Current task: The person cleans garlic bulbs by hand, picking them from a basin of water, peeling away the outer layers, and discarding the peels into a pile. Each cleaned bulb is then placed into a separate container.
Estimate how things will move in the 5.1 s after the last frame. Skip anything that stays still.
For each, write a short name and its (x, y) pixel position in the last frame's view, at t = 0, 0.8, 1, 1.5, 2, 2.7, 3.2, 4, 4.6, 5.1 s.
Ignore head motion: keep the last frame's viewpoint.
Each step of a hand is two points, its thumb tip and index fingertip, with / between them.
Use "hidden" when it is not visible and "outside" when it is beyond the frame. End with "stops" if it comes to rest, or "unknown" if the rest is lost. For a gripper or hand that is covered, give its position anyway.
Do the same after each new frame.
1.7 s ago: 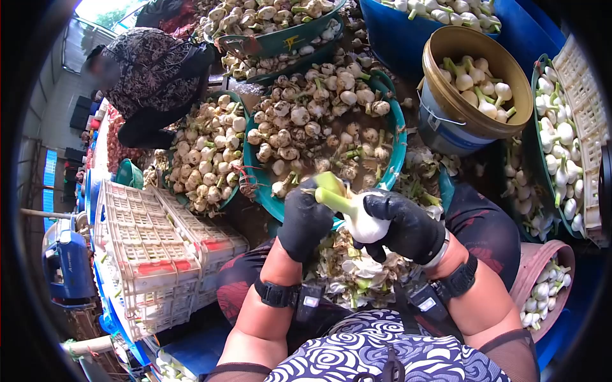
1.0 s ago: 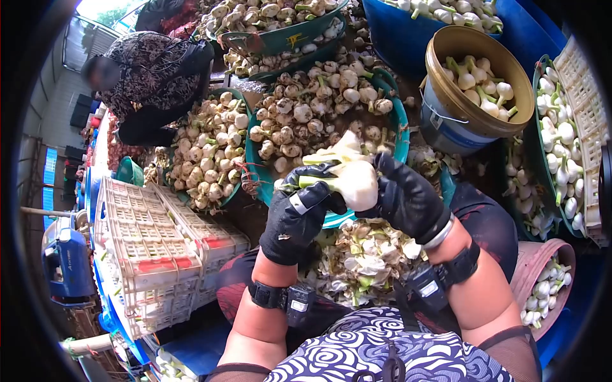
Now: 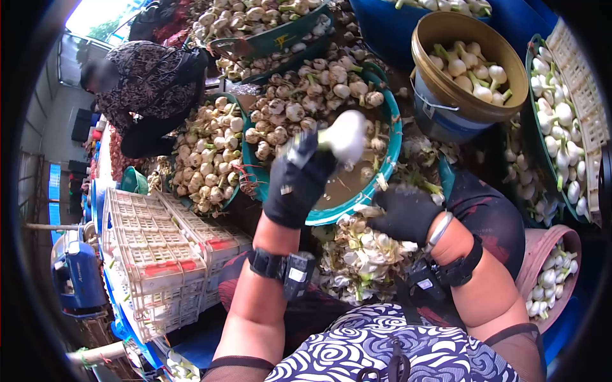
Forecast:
large garlic bulb with green stem: (344, 137) (496, 81) stops
garlic bulb with green stem: hidden (349, 163) (355, 162) (350, 173) (357, 172) (353, 220) (355, 182) (356, 193) (309, 170) (343, 196)
left hand: (304, 132)/(323, 123) (346, 170)/(346, 161) (342, 161)/(348, 163) (331, 177)/(334, 173) (329, 173)/(338, 171) (339, 190)/(341, 179) (334, 182)/(336, 173) (325, 192)/(329, 176) (281, 162)/(293, 156) (338, 184)/(335, 170)
right hand: (374, 217)/(378, 203) (399, 154)/(405, 139) (371, 178)/(381, 142) (342, 191)/(348, 151) (353, 176)/(353, 154) (354, 189)/(343, 203) (355, 179)/(347, 175) (357, 176)/(347, 189) (368, 241)/(359, 229) (356, 201)/(358, 187)

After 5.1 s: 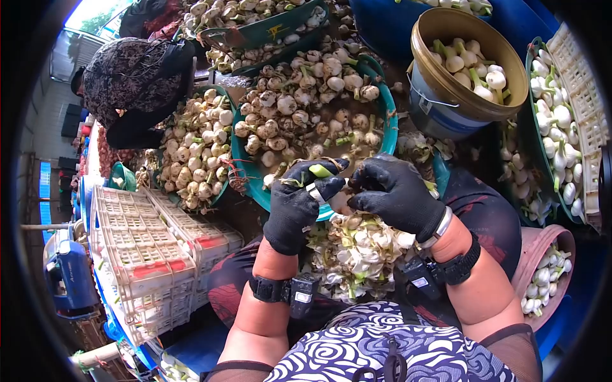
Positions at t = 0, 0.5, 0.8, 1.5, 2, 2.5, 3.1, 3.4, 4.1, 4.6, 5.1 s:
garlic bulb with green stem: (340, 194) (319, 172) (348, 184) (315, 162) (464, 51) (468, 75) stops
left hand: (337, 182)/(333, 167) (287, 160)/(291, 151) (329, 175)/(327, 159) (286, 153)/(297, 151) (348, 112)/(355, 106) (375, 161)/(370, 166) (355, 178)/(351, 170) (360, 172)/(359, 162) (336, 189)/(343, 168) (324, 179)/(335, 173) (331, 185)/(338, 165)
right hand: (356, 201)/(358, 185) (364, 234)/(365, 228) (368, 184)/(364, 161) (374, 238)/(370, 232) (383, 230)/(383, 219) (382, 231)/(383, 215) (423, 157)/(430, 138) (425, 148)/(429, 127) (342, 198)/(344, 162) (340, 194)/(342, 158) (358, 170)/(353, 148)

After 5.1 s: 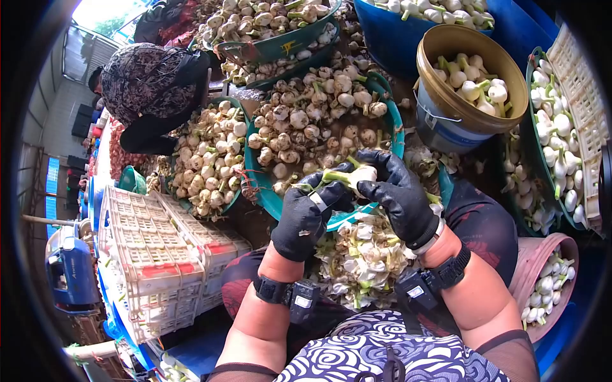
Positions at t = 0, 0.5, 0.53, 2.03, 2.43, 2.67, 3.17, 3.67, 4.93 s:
small garlic bulb with thin stem: (361, 180) (359, 190) (359, 191) (332, 185) (352, 181) (372, 186) (595, 249) hidden hidden
garlic bulb with green stem: hidden hidden hidden (372, 170) (372, 170) (374, 169) (376, 167) (378, 165) (360, 183)
left hand: (341, 192)/(347, 175) (341, 199)/(347, 185) (341, 200)/(346, 186) (312, 181)/(319, 175) (342, 189)/(341, 170) (356, 186)/(358, 181) (508, 158)/(511, 141) (371, 183)/(371, 176) (343, 183)/(344, 174)
right hand: (365, 179)/(361, 160) (363, 187)/(358, 173) (366, 183)/(358, 174) (370, 220)/(368, 219) (366, 229)/(377, 201) (368, 202)/(373, 180) (373, 243)/(366, 239) (390, 240)/(387, 235) (363, 182)/(354, 165)

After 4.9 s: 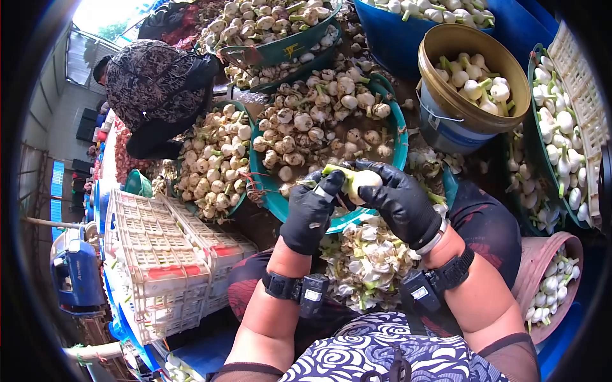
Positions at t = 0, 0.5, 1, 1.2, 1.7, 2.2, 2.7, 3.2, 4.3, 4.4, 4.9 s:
garlic bulb with green stem: (362, 185) (365, 187) (367, 206) (371, 188) (361, 196) (365, 185) (368, 187) (365, 183) (372, 185) (378, 177) (368, 185)
left hand: (346, 185)/(347, 176) (348, 187)/(352, 179) (340, 198)/(339, 169) (341, 204)/(339, 170) (340, 193)/(345, 182) (336, 184)/(340, 176) (357, 203)/(360, 186) (332, 191)/(333, 171) (351, 183)/(354, 166) (347, 184)/(350, 168) (352, 191)/(354, 172)
right hand: (365, 184)/(357, 167) (367, 184)/(362, 167) (374, 192)/(359, 196) (370, 191)/(363, 169) (365, 199)/(363, 183) (370, 203)/(365, 173) (385, 185)/(385, 177) (373, 218)/(362, 186) (380, 183)/(375, 163) (388, 176)/(378, 162) (365, 203)/(370, 165)

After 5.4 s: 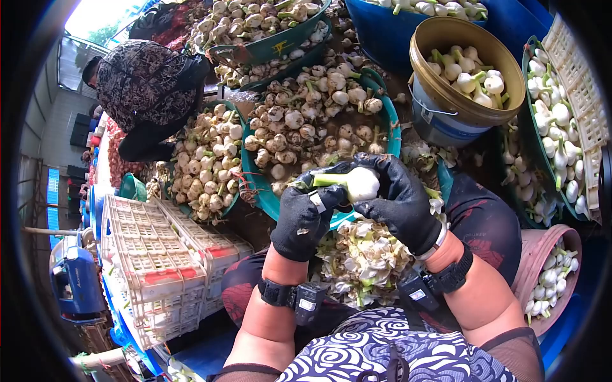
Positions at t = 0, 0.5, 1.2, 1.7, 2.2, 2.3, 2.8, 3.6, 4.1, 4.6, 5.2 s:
garlic bulb with green stem: (360, 184) (354, 237) (352, 195) (350, 191) (346, 185) (327, 172) (339, 171) (471, 87) stops
large garlic bulb with long stem: hidden hidden hidden hidden hidden hidden hidden (350, 180) (348, 184) (342, 179) (349, 218)
left hand: (345, 192)/(345, 167) (351, 208)/(356, 188) (329, 192)/(330, 178) (331, 188)/(333, 175) (318, 180)/(326, 168) (317, 177)/(316, 155) (345, 184)/(350, 163) (347, 171)/(349, 174) (326, 177)/(336, 177) (321, 189)/(324, 185) (331, 200)/(334, 194)
right hand: (361, 204)/(359, 162) (363, 209)/(351, 222) (359, 181)/(352, 178) (364, 198)/(362, 170) (374, 216)/(373, 207) (402, 189)/(406, 180) (427, 155)/(435, 157) (390, 198)/(392, 182) (345, 217)/(350, 156) (337, 206)/(346, 148) (353, 191)/(337, 211)

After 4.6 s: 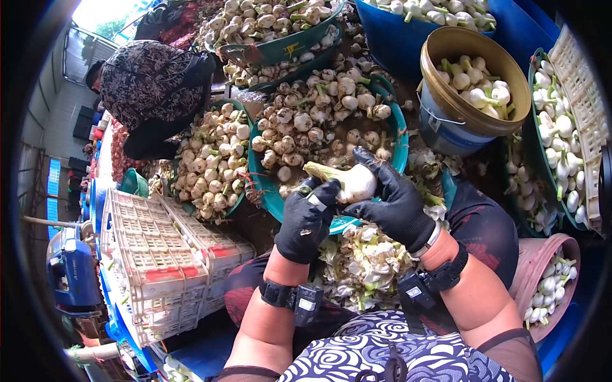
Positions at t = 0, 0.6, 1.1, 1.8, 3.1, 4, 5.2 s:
large garlic bulb with long stem: (354, 183) (360, 222) (364, 190) (351, 208) (431, 86) (453, 70) (453, 70)
left hand: (332, 193)/(336, 188) (343, 204)/(347, 198) (323, 191)/(325, 173) (335, 201)/(338, 183) (377, 116)/(385, 98) (393, 224)/(393, 211) (319, 207)/(324, 196)
right hand: (349, 210)/(359, 153) (367, 196)/(350, 215) (381, 171)/(352, 176) (359, 194)/(350, 190) (423, 164)/(423, 150) (444, 148)/(431, 137) (331, 222)/(326, 192)

